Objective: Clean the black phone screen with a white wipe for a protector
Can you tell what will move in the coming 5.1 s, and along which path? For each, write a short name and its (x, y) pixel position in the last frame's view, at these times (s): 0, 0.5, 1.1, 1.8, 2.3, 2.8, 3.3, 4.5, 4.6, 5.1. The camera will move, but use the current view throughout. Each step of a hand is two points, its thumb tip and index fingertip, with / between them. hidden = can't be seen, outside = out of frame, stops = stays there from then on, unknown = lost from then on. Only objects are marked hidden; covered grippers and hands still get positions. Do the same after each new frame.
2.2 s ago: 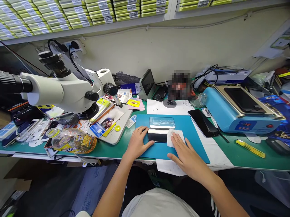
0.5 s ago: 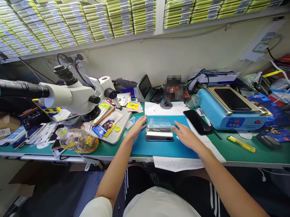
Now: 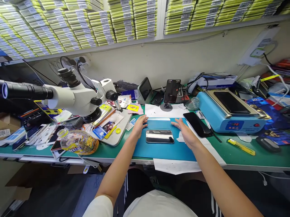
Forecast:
clear screen protector: (159, 121) (159, 133) (159, 135) stops
left hand: (145, 115)/(147, 115) (153, 135)/(150, 125) (154, 141)/(152, 129) stops
right hand: (179, 119)/(171, 118) (170, 133)/(169, 124) (168, 141)/(165, 129) (167, 141)/(165, 131) (167, 141)/(164, 131) (168, 141)/(165, 131) (168, 141)/(165, 130) (177, 138)/(174, 128) (184, 137)/(182, 130) (177, 137)/(175, 138)

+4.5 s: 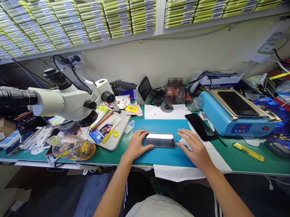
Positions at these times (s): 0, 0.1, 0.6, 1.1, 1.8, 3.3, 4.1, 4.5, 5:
white cleaning wipe: (187, 143) (187, 143) (177, 140) (147, 138) (150, 139) (166, 144) (182, 156) (174, 144) (150, 136)
right hand: (179, 142)/(175, 132) (186, 142)/(185, 133) (179, 141)/(177, 142) (154, 147)/(145, 142) (159, 146)/(150, 139) (167, 148)/(163, 139) (170, 152)/(168, 140) (162, 145)/(163, 133) (149, 149)/(149, 133)

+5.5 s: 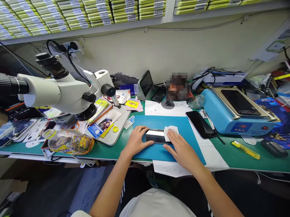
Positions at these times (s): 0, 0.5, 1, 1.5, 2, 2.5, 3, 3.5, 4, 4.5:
white cleaning wipe: (171, 133) (171, 135) (172, 135) (171, 136) (172, 136) (178, 141) (186, 142) (188, 139) stops
right hand: (163, 145)/(165, 132) (162, 148)/(164, 134) (163, 149)/(164, 135) (163, 149)/(164, 135) (167, 146)/(164, 132) (182, 144)/(175, 139) (194, 143)/(189, 141) (187, 146)/(184, 142) (148, 136)/(147, 133) (146, 133)/(145, 132)

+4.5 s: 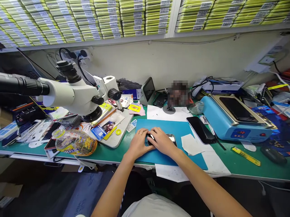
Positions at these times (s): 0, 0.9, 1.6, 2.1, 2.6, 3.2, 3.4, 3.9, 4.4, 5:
white cleaning wipe: (191, 144) (191, 144) (191, 144) (191, 144) (189, 145) (188, 143) (188, 142) (171, 145) (167, 141) (166, 137)
clear screen protector: (162, 140) (162, 139) (162, 140) (162, 139) (161, 139) (162, 127) stops
left hand: (153, 145)/(151, 133) (154, 146)/(152, 132) (155, 146)/(152, 132) (155, 146)/(152, 133) (156, 141)/(151, 133) (149, 125)/(147, 132) (149, 132)/(148, 130) (149, 141)/(149, 134) stops
right hand: (148, 137)/(147, 135) (145, 135)/(147, 135) (147, 133)/(148, 134) (151, 132)/(147, 134) (186, 141)/(181, 140) (191, 149)/(186, 147) (191, 146)/(187, 146) (171, 150)/(168, 142) (159, 154)/(163, 134) (160, 152)/(163, 134)

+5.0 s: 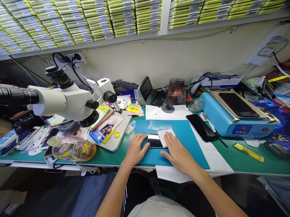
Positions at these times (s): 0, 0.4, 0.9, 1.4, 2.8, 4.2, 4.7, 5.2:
white cleaning wipe: (166, 137) (167, 141) (167, 141) (166, 141) (167, 142) (168, 138) (153, 143) (156, 135)
left hand: (148, 143)/(149, 137) (148, 142)/(149, 135) (148, 143)/(149, 136) (146, 143)/(148, 134) (147, 142)/(149, 136) (148, 142)/(148, 134) (145, 140)/(146, 133) (144, 139)/(146, 132)
right hand: (160, 153)/(162, 134) (161, 158)/(163, 138) (160, 161)/(162, 139) (157, 160)/(161, 138) (161, 161)/(162, 140) (161, 157)/(164, 137) (147, 165)/(148, 141) (148, 153)/(152, 131)

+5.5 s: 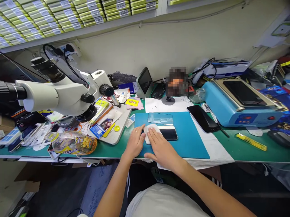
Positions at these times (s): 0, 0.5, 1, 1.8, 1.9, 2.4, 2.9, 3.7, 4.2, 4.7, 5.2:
white cleaning wipe: (151, 133) (153, 134) (154, 131) (153, 129) (153, 129) (182, 137) (200, 151) stops
clear screen protector: (160, 118) (160, 118) (160, 118) (160, 118) (160, 118) (160, 118) (161, 118) (162, 130) (162, 128) (161, 132) (161, 132)
left hand: (144, 132)/(146, 125) (144, 133)/(146, 126) (143, 133)/(146, 126) (144, 133)/(147, 126) (144, 133)/(147, 126) (144, 132)/(147, 126) (144, 132)/(148, 126) (147, 132)/(144, 122) (154, 134)/(152, 123) (155, 138)/(153, 125) (155, 139)/(152, 126)
right hand: (143, 155)/(146, 131) (141, 156)/(144, 133) (144, 150)/(146, 128) (147, 146)/(150, 128) (148, 142)/(146, 129) (193, 143)/(181, 137) (171, 121)/(170, 116) (171, 130)/(167, 131) (170, 134)/(165, 126) (169, 139)/(166, 125) (169, 139)/(165, 128)

